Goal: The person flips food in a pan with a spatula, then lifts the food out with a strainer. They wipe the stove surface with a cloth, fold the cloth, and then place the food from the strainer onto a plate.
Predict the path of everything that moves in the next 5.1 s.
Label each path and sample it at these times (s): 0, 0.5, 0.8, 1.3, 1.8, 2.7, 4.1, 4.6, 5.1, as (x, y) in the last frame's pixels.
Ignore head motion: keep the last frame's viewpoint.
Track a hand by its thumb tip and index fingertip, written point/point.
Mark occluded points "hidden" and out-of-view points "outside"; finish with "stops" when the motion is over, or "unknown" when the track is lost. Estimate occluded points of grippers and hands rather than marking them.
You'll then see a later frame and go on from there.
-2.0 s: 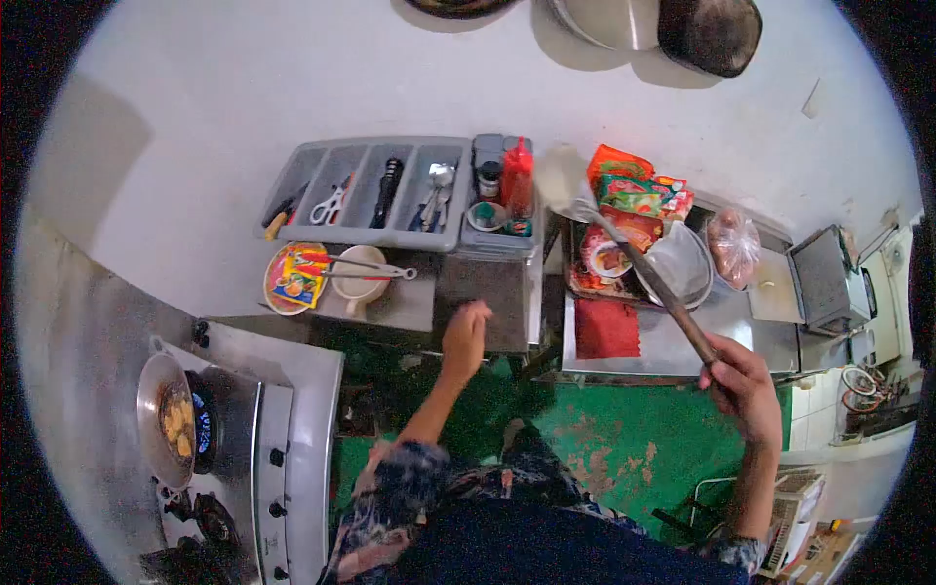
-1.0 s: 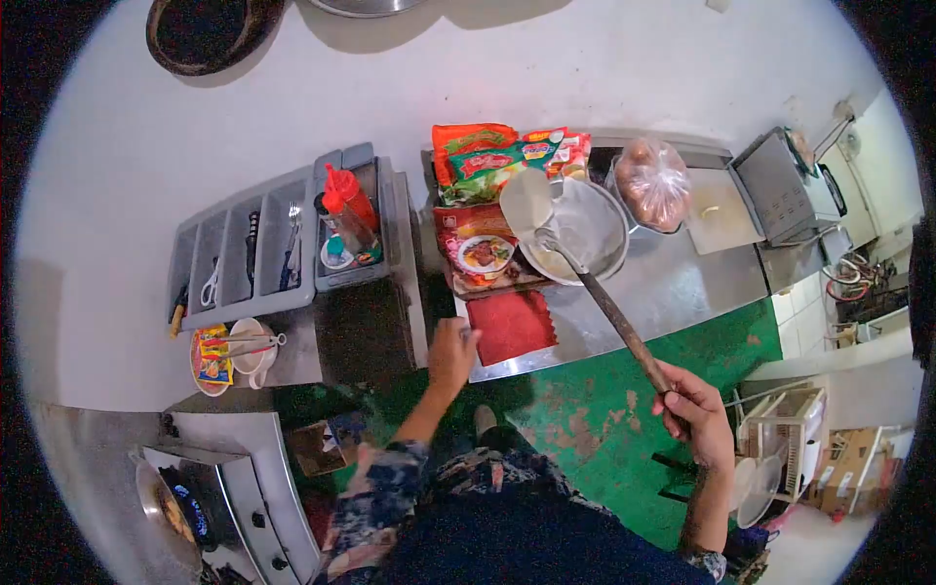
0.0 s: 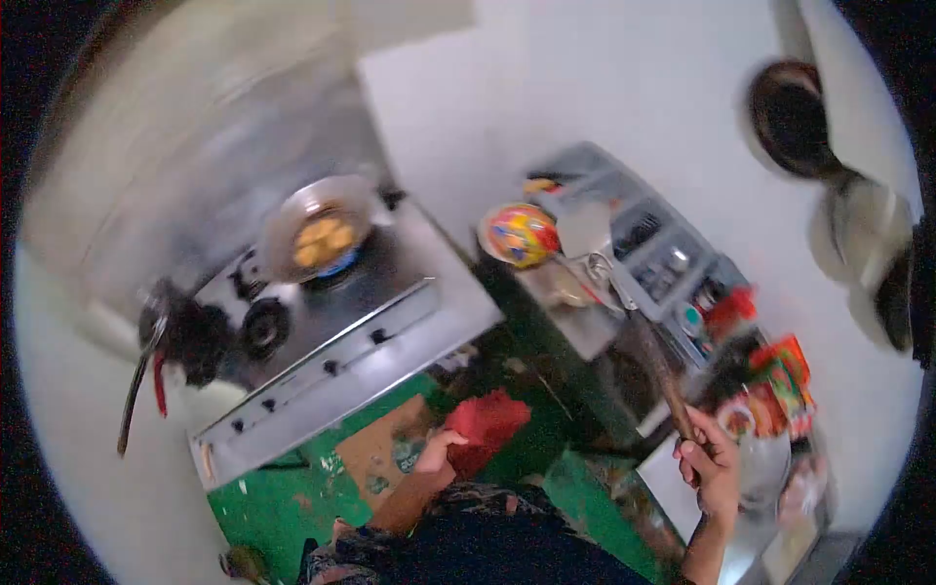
metal spatula with wooden handle: (638, 322) (335, 193) (341, 185) (333, 219) (323, 218) (340, 207) (313, 217) (322, 215) (325, 217)
red cloth: (486, 427) (240, 322) (248, 280) stops
left hand: (467, 433)/(474, 413) (226, 321)/(230, 308) (239, 274)/(244, 265) stops
right hand: (682, 442)/(687, 405) (402, 218)/(385, 195) (371, 184)/(367, 177) (367, 204)/(363, 202) (375, 206)/(359, 201) (384, 195)/(371, 188) (366, 208)/(347, 205) stops

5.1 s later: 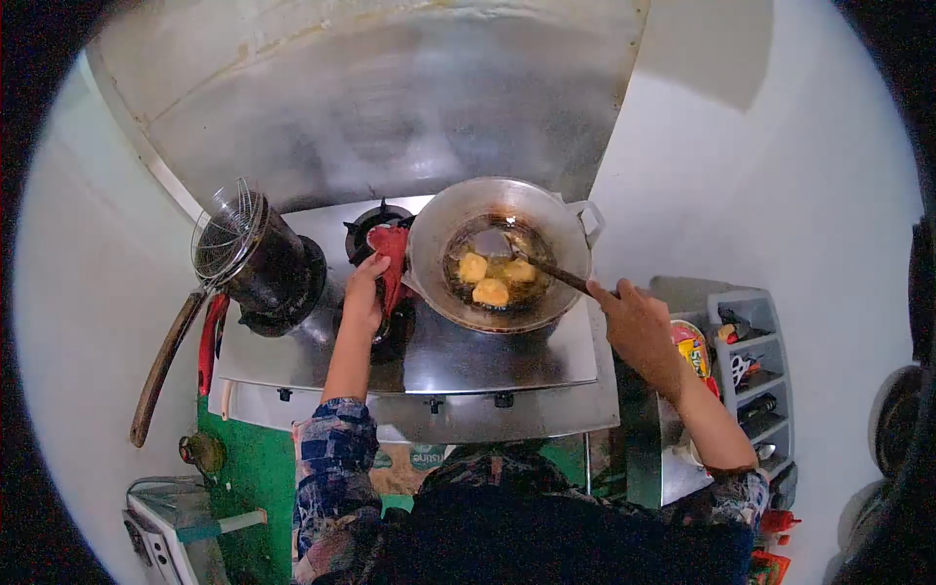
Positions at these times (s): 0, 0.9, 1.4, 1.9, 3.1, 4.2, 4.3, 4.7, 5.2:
metal spatula with wooden handle: (547, 269) (557, 279) (559, 255) (570, 266) (568, 281) (559, 273) (559, 273) (565, 270) (579, 249)
right hand: (614, 305)/(593, 279) (646, 336)/(629, 306) (639, 314)/(621, 286) (638, 307)/(622, 284) (658, 331)/(643, 305) (633, 312)/(618, 287) (639, 315)/(623, 289) (653, 328)/(637, 303) (645, 295)/(630, 265)

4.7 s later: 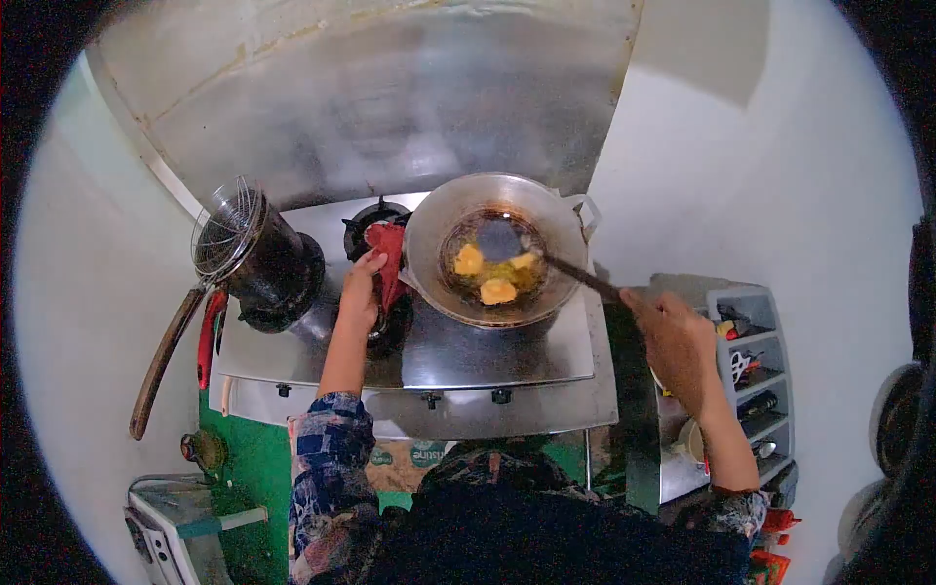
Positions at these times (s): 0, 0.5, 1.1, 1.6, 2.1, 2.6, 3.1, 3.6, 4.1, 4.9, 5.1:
metal spatula with wooden handle: (559, 265) (574, 243) (550, 237) (547, 256) (570, 253) (547, 268) (558, 253) (553, 244) (543, 255) (544, 252) (538, 260)
right hand: (648, 323)/(631, 298) (640, 290)/(625, 259) (612, 261)/(596, 240) (624, 292)/(602, 269) (647, 302)/(629, 275) (630, 313)/(615, 285) (642, 313)/(625, 284) (613, 273)/(599, 252) (613, 293)/(600, 269) (618, 308)/(596, 275) (618, 310)/(598, 278)

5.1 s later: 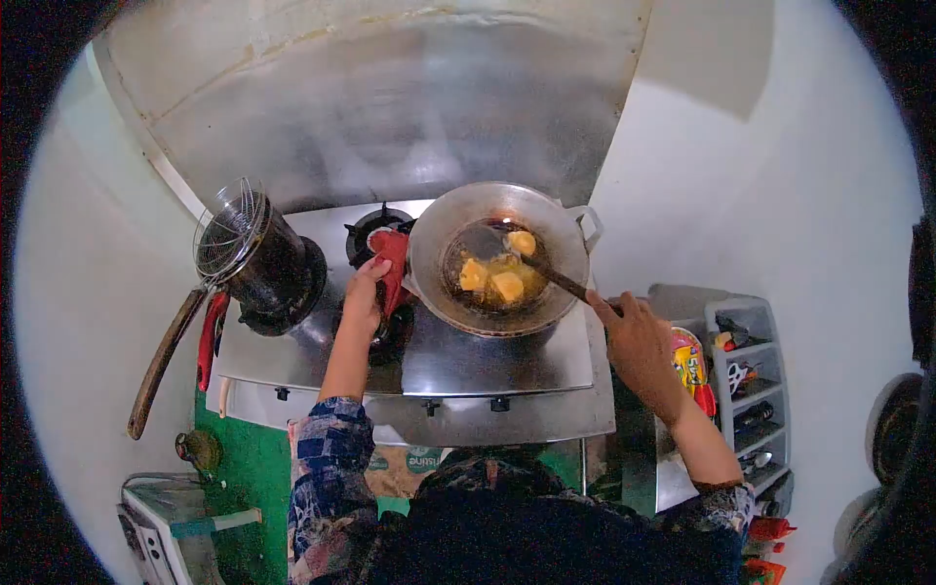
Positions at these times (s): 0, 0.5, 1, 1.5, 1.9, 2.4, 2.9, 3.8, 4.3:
metal spatula with wooden handle: (540, 269) (578, 246) (570, 263) (541, 279) (530, 305) (524, 302) (575, 247) (575, 247) (583, 299)
right hand: (617, 319)/(598, 288) (641, 296)/(627, 267) (633, 307)/(619, 283) (621, 323)/(609, 297) (601, 341)/(588, 316) (612, 346)/(601, 318) (637, 299)/(626, 269) (642, 302)/(626, 267) (676, 322)/(660, 299)

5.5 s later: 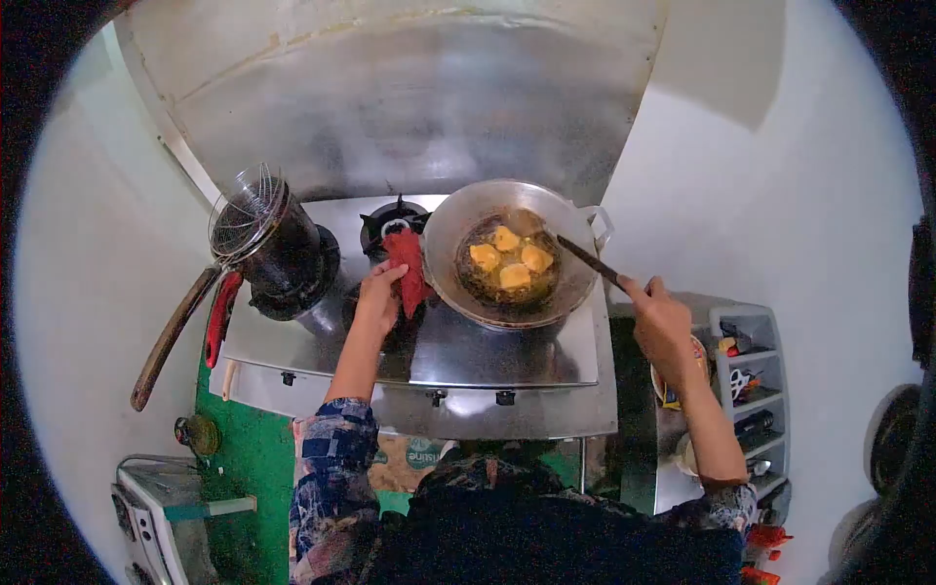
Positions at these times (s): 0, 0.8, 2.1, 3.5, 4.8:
metal spatula with wooden handle: (572, 249) (549, 244) (523, 236) (612, 241) (567, 228)
red cloth: (407, 266) (277, 430) (164, 357) (213, 335) (381, 322)
wire strainer with wooden handle: (221, 265) (221, 265) (228, 265) (267, 198) (438, 249)
left hand: (404, 262)/(405, 251) (252, 430)/(261, 407) (124, 341)/(150, 335) (213, 360)/(218, 316) (371, 341)/(363, 311)
right hand: (644, 304)/(625, 275) (621, 303)/(610, 277) (581, 300)/(589, 276) (685, 259)/(678, 249) (575, 189)/(581, 199)

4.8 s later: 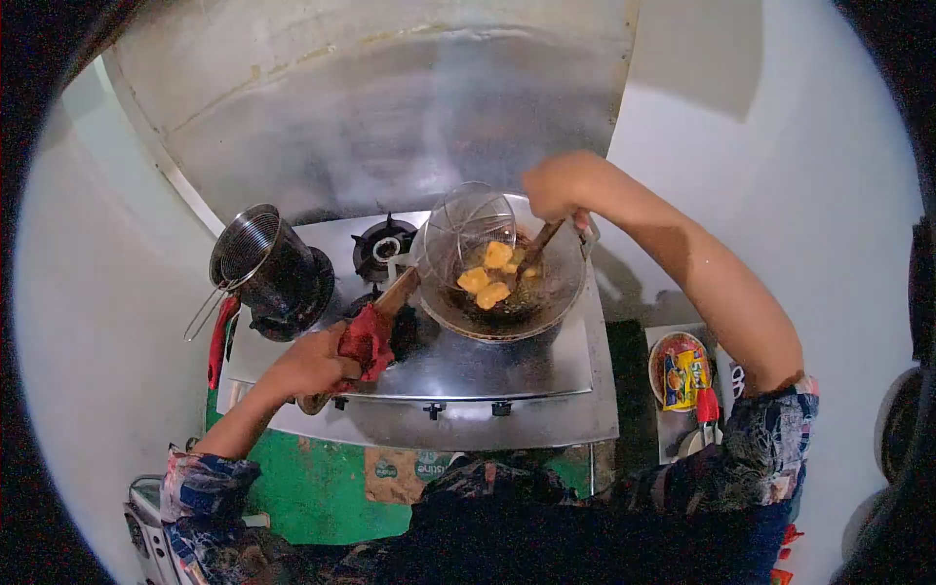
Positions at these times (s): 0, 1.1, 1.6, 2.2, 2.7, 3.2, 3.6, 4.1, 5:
metal spatula with wooden handle: (541, 241) (559, 258) (525, 253) (549, 252) (585, 263) (519, 315) (512, 339) (512, 339) (499, 315)
red cloth: (364, 344) (357, 357) (382, 380) (423, 396) (408, 400) (399, 387) (401, 385) (389, 390) (372, 390)
wire strainer with wooden handle: (426, 266) (431, 295) (449, 303) (460, 292) (445, 294) (444, 287) (456, 288) (439, 290) (421, 287)
batch of golden fried nuggets: (490, 273) (505, 273) (503, 267) (503, 232) (489, 236) (494, 223) (507, 227) (493, 225) (481, 224)
black stove knob: (502, 408) (502, 408) (502, 408) (502, 408) (502, 408) (502, 408) (502, 408) (499, 410) (454, 427)
left hand: (355, 363)/(348, 334) (356, 370)/(364, 362) (379, 393)/(386, 383) (420, 411)/(428, 398) (404, 416)/(413, 404) (394, 402)/(406, 392) (393, 398)/(405, 390) (381, 406)/(392, 395) (369, 404)/(380, 391)
right hand: (546, 201)/(554, 210) (579, 213)/(575, 211) (568, 275)/(563, 262) (611, 320)/(586, 272) (635, 344)/(632, 306) (548, 370)/(549, 343) (564, 386)/(574, 371) (500, 413)/(509, 404) (525, 370)/(536, 351)

